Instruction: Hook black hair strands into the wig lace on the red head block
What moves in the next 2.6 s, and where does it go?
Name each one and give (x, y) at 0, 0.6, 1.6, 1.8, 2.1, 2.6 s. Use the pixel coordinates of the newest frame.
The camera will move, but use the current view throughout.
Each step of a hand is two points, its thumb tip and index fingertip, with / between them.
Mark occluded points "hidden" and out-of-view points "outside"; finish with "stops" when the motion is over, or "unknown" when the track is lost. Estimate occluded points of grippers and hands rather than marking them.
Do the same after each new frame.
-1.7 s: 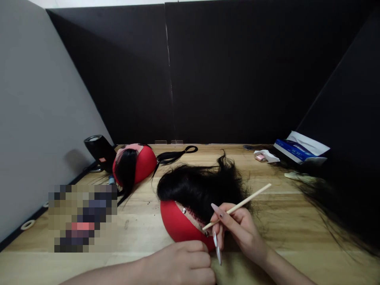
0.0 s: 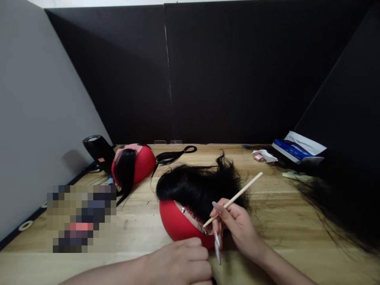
wooden-handled hook needle: (233, 199) (236, 201) (254, 203) (246, 197) (234, 196) (259, 174)
long black hair bundle: (214, 281) (214, 280) (210, 277) (209, 274) (209, 276) outside
left hand: outside outside (218, 284)/(196, 279) (215, 281)/(196, 278) (213, 284)/(196, 283) outside
right hand: (214, 204)/(212, 216) (214, 208)/(217, 220) (217, 213)/(216, 221) (213, 209)/(213, 214) (213, 205)/(216, 207) (231, 184)/(233, 186)

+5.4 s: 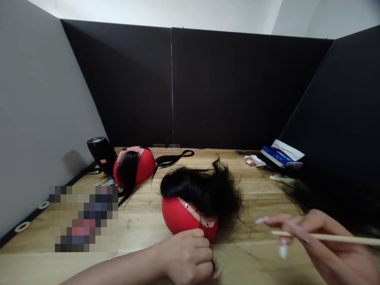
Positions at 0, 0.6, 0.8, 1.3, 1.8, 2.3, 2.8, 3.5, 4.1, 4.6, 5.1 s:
wooden-handled hook needle: (330, 237) (212, 213) (211, 197) (250, 173) (229, 217) (241, 213) (232, 215) (223, 219) (235, 201) (215, 160) (222, 162)
long black hair bundle: (213, 268) (209, 254) (207, 248) (207, 247) (207, 250) (206, 253) (209, 240) (210, 244) (208, 240) (207, 236) (208, 240)
red head block with black lace wig: (192, 205) (186, 199) (183, 197) stops
left hand: (218, 273)/(201, 270) (214, 258)/(201, 258) (211, 252)/(198, 254) (210, 253)/(198, 256) (214, 272)/(201, 265) (203, 252)/(198, 258) (211, 248)/(204, 249) (215, 248)/(201, 251) (213, 245)/(199, 249) (207, 245)/(198, 247) (205, 244)/(196, 244)
right hand: (291, 227)/(296, 241) (199, 194)/(200, 196) (200, 183)/(204, 185) (247, 162)/(245, 166) (207, 192)/(208, 206) (217, 199)/(229, 211) unknown

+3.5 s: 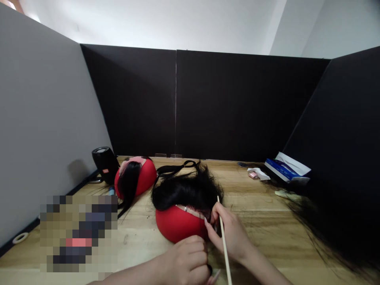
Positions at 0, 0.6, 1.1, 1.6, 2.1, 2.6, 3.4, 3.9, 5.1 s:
wooden-handled hook needle: (224, 240) (237, 220) (216, 173) (224, 176) (297, 167) (281, 222) (254, 238) (238, 248) (285, 171)
long black hair bundle: (210, 270) (207, 265) (208, 260) (208, 264) (208, 268) (192, 271) (190, 213) (200, 225) (244, 154)
left hand: (215, 275)/(201, 278) (213, 271)/(198, 275) (207, 270)/(197, 272) (204, 268)/(196, 267) (215, 277)/(201, 278) (198, 250)/(183, 271) (188, 196)/(176, 216) (201, 200)/(183, 218) outside/(77, 269)
right hand: (208, 221)/(215, 222) (222, 199)/(226, 201) (199, 172)/(198, 171) (209, 176)/(206, 178) (282, 159)/(277, 162) (230, 180)/(221, 186) unknown

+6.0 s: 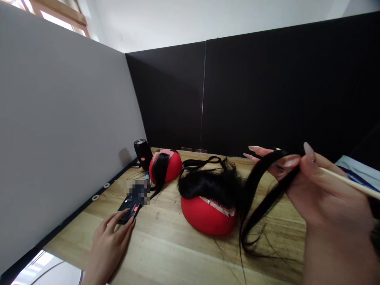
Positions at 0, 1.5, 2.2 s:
wooden-handled hook needle: (338, 177) (323, 205) (322, 149)
long black hair bundle: (282, 157) (256, 186) (319, 175)
left hand: (132, 223)/(135, 219) (244, 187)/(248, 200) (228, 165)/(223, 175)
right hand: (304, 157)/(299, 156) (260, 177)/(255, 190) (355, 144)/(340, 164)

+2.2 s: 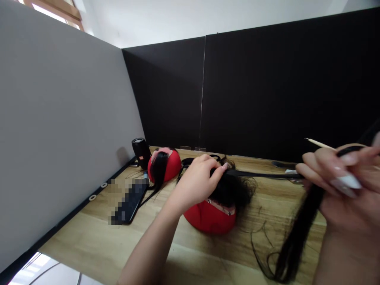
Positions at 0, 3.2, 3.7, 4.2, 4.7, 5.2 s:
wooden-handled hook needle: (327, 147) (324, 181) (329, 180) (326, 197) (297, 229) (368, 171)
long black hair bundle: (324, 174) (279, 191) (281, 191) (274, 190) (248, 206) (304, 164)
right hand: (363, 142)/(345, 163) (282, 162)/(275, 167) (283, 162)/(276, 168) (267, 169)/(257, 181) (238, 182)/(235, 199) (332, 149)/(334, 153)

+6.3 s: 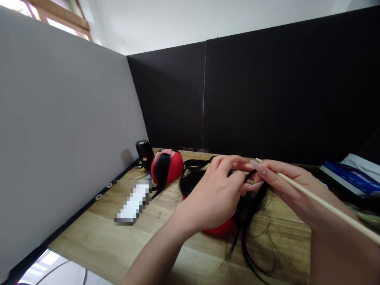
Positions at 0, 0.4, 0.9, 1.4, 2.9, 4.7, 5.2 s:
wooden-handled hook needle: (309, 194) (343, 173) (338, 212) (286, 202) (312, 163) (344, 167) (313, 170)
long black hair bundle: (258, 190) (290, 158) (275, 186) (255, 190) (283, 181) (302, 157) (278, 155)
left hand: (247, 183)/(249, 186) (245, 170)/(242, 190) (235, 176)/(234, 171) (242, 190)/(254, 172) (131, 224)/(120, 212) (167, 236)/(168, 249) unknown
right hand: (253, 169)/(248, 180) (308, 144)/(308, 156) (267, 154)/(260, 169) (249, 161)/(248, 177) (281, 146)/(283, 158) (313, 147)/(305, 160) (280, 147)/(276, 159)

